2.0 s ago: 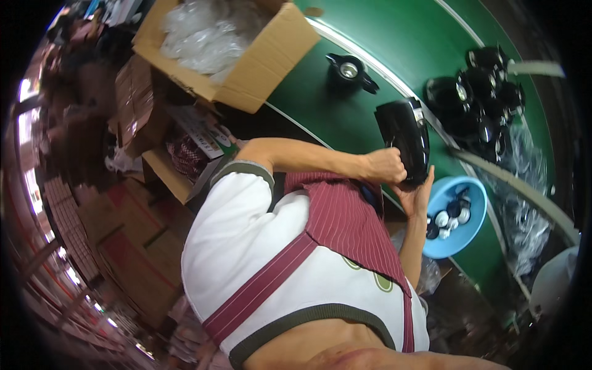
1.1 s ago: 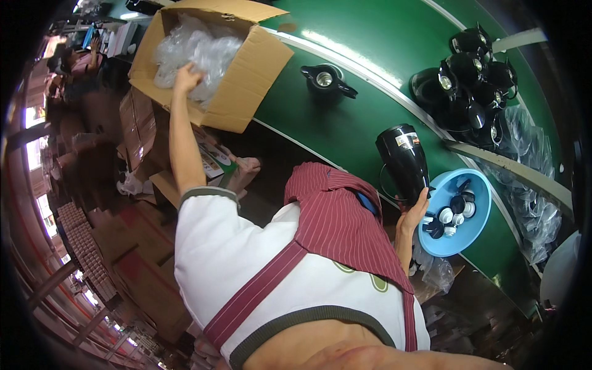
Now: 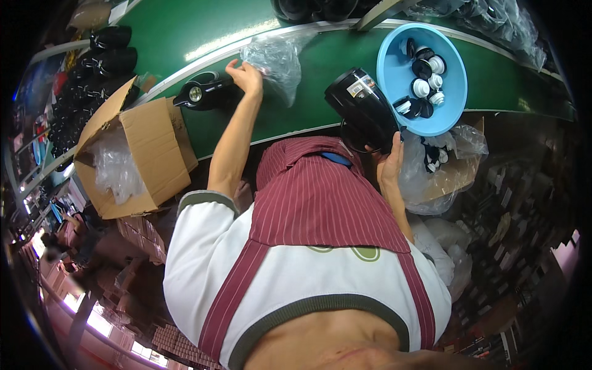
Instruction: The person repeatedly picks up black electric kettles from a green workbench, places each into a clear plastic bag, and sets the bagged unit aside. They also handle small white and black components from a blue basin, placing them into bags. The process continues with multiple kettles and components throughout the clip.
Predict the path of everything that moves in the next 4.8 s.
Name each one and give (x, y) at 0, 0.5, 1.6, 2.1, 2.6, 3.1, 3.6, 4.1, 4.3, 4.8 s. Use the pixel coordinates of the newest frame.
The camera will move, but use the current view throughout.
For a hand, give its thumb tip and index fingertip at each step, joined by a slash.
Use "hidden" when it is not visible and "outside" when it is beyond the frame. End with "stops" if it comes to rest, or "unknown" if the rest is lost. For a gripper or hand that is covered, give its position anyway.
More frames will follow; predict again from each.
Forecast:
black kettle: (363, 109) (373, 132) (356, 140) (359, 150) (331, 119) (304, 104) (254, 30) outside outside outside
clear plastic bag: (276, 65) (309, 61) (314, 64) (308, 100) (306, 71) (292, 75) (249, 27) outside outside outside
left hand: (247, 61)/(238, 60) (323, 90)/(320, 78) (305, 84)/(301, 76) (292, 118)/(295, 111) (313, 87)/(308, 88) (319, 108)/(311, 106) (280, 77)/(276, 74) (282, 52)/(279, 56) outside (393, 3)/outside
right hand: (401, 134)/(387, 126) (400, 164)/(385, 150) (388, 167)/(371, 152) (385, 181)/(369, 166) (361, 139)/(349, 133) (324, 117)/(339, 108) (277, 31)/(282, 30) outside outside (381, 101)/(394, 82)

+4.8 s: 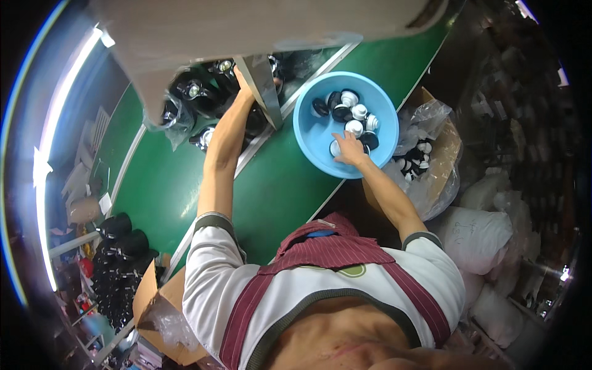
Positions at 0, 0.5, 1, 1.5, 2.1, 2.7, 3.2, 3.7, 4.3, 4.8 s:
black kettle: (227, 73) (184, 196) (251, 201) (256, 204) (255, 197) (256, 198) (260, 199) (263, 204) (261, 213) (254, 209)
black and white lid: (338, 148) (339, 136) (257, 187) (280, 181) (281, 169) (281, 172) (292, 167) (296, 179) (284, 192) (256, 198)
left hand: (278, 80)/(260, 53) (208, 188)/(146, 182) (270, 201)/(227, 185) (287, 192)/(246, 172) (285, 186)/(248, 155) (287, 187)/(251, 157) (290, 190)/(260, 158) (296, 195)/(269, 171) (285, 210)/(247, 186) (267, 212)/(232, 179)
right hand: (337, 159)/(334, 135) (327, 144)/(343, 121) (262, 203)/(264, 187) (293, 178)/(268, 176) (298, 170)/(271, 160) (295, 161)/(273, 173) (288, 185)/(298, 160) (294, 197)/(294, 164) (283, 210)/(285, 180) (257, 212)/(252, 187)

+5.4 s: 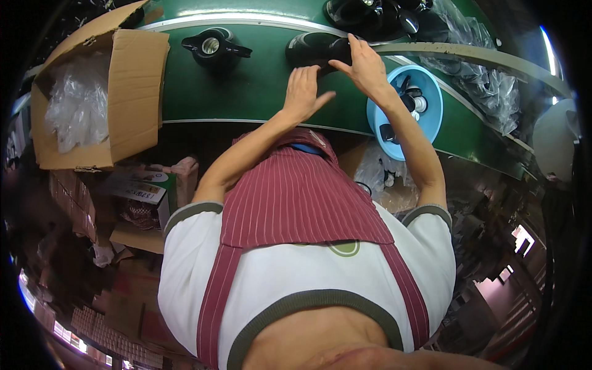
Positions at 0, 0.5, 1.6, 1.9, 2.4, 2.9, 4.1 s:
black kettle: (317, 52) (302, 94) (300, 80) (299, 74) (325, 78) (340, 70) (341, 124)
black and white lid: (346, 51) (345, 95) (347, 105) (348, 91) hidden hidden hidden
clear plastic bag: hidden hidden hidden hidden hidden (89, 107) (272, 59)
left hand: (334, 87)/(320, 71) (324, 109)/(335, 77) (322, 110)/(345, 84) (328, 102)/(345, 74) (336, 125)/(358, 113) (74, 99)/(64, 111) (278, 80)/(280, 77)
right hand: (334, 61)/(352, 35) (353, 103)/(361, 75) (364, 95)/(342, 127) (342, 106)/(360, 78) (360, 98)/(336, 106) (374, 86)/(358, 88) (370, 152)/(354, 141)

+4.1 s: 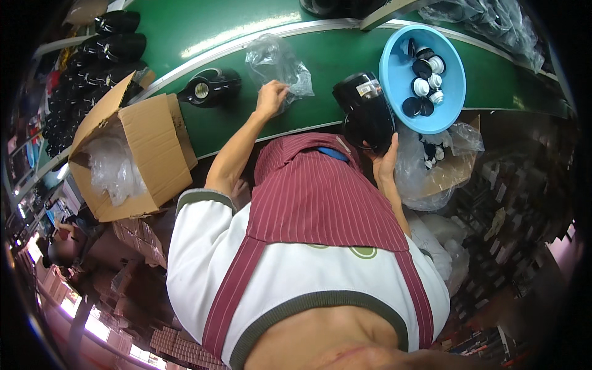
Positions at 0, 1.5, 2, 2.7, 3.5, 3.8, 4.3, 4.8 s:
black kettle: (364, 111) outside outside stops
clear plastic bag: (278, 69) outside outside stops
black kettle: (320, 6) (320, 6) (320, 6) (292, 56) (291, 65) (300, 54) (310, 51) (336, 44)
black and white lid: hidden (414, 40) (412, 48) (364, 45) (336, 75) (346, 63) (355, 76) (356, 72)
left hand: (286, 89)/(287, 86) outside (358, 2)/outside (305, 71)/(293, 68) (310, 83)/(305, 75) (319, 74)/(315, 71) (331, 85)/(330, 85) (352, 93)/(345, 92)
right hand: (396, 134)/(379, 126) outside (408, 55)/(417, 43) (359, 59)/(376, 32) (333, 86)/(341, 61) (362, 60)/(357, 77) (362, 61)/(349, 82) (367, 71)/(344, 81)

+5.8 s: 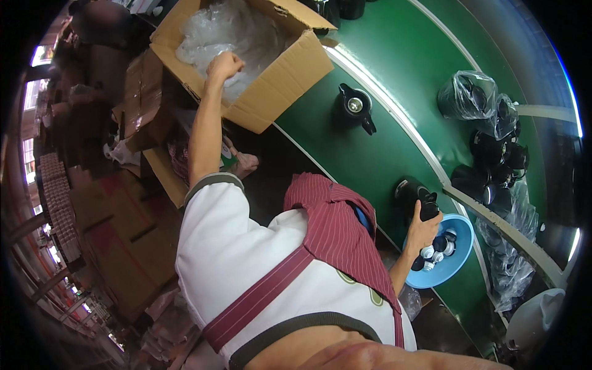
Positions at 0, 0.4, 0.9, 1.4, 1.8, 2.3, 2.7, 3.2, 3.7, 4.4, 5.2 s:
black kettle: (414, 198) (412, 197) (418, 203) (390, 224) (374, 185) (381, 176) (425, 164) (466, 119) (475, 123) stops
black and white lid: (429, 209) (425, 206) (428, 225) (391, 258) (376, 220) (384, 206) (426, 191) (476, 115) (488, 123) stops
clear plastic bag: (225, 57) (221, 63) (367, 136) (375, 140) (369, 135) (389, 151) (429, 165) (466, 120) (475, 124) stops
black kettle with lid: (472, 184) (472, 184) (472, 184) (472, 184) (472, 184) (472, 184) (472, 184) (472, 184) (474, 189) (389, 180) (429, 198)
left hand: (247, 71)/(241, 71) (220, 74)/(218, 72) (397, 154)/(395, 153) (374, 166)/(375, 158) (377, 149)/(372, 152) (389, 188)/(395, 189) (410, 194)/(420, 195) (427, 175)/(427, 173) (466, 183)/(481, 171) (405, 202)/(401, 191) (250, 48)/(244, 52)
right hand: (419, 202)/(440, 212) (416, 200)/(438, 207) (423, 217)/(436, 227) (395, 255)/(394, 253) (387, 221)/(377, 210) (382, 202)/(388, 203) (430, 189)/(427, 184) (469, 104)/(486, 119) (467, 185)/(478, 187) (418, 186)/(424, 184) (438, 202)/(456, 206)

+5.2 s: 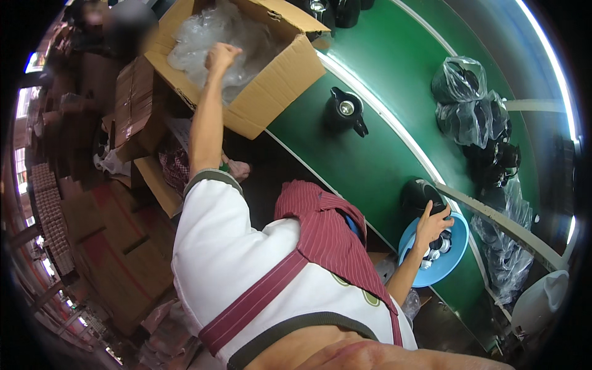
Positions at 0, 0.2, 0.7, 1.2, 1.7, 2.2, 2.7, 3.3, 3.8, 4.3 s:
black kettle with lid: (423, 198) (424, 197) (426, 201) (427, 204) (424, 206) (406, 213) (368, 199) (442, 142) (457, 119) (457, 119)
clear plastic bag: (227, 60) (247, 55) (372, 172) (359, 161) (374, 171) (356, 148) (366, 148) (444, 141) (454, 118) (454, 118)
clear plastic bag: hidden hidden (400, 162) (398, 163) (423, 175) (423, 175) (423, 175) (423, 175) (423, 175) (413, 146)
black kettle: (486, 155) (486, 155) (486, 155) (486, 155) (486, 155) (486, 155) (486, 155) (486, 155) (486, 155) (463, 168)
left hand: (244, 51)/(238, 56) (241, 35)/(241, 53) (355, 159)/(354, 156) (365, 171)/(368, 160) (383, 158)/(397, 146) (365, 170)/(363, 168) (373, 172)/(375, 170) (417, 152)/(428, 140) (416, 152)/(426, 129) (399, 162)/(411, 148)
right hand: (432, 202)/(450, 204) (431, 198)/(449, 201) (424, 207)/(442, 209) (420, 208)/(439, 209) (421, 209)/(439, 212) (408, 241)/(414, 238) (363, 217)/(380, 215) (426, 134)/(448, 132) (486, 157)/(493, 170) (455, 154)/(449, 158)

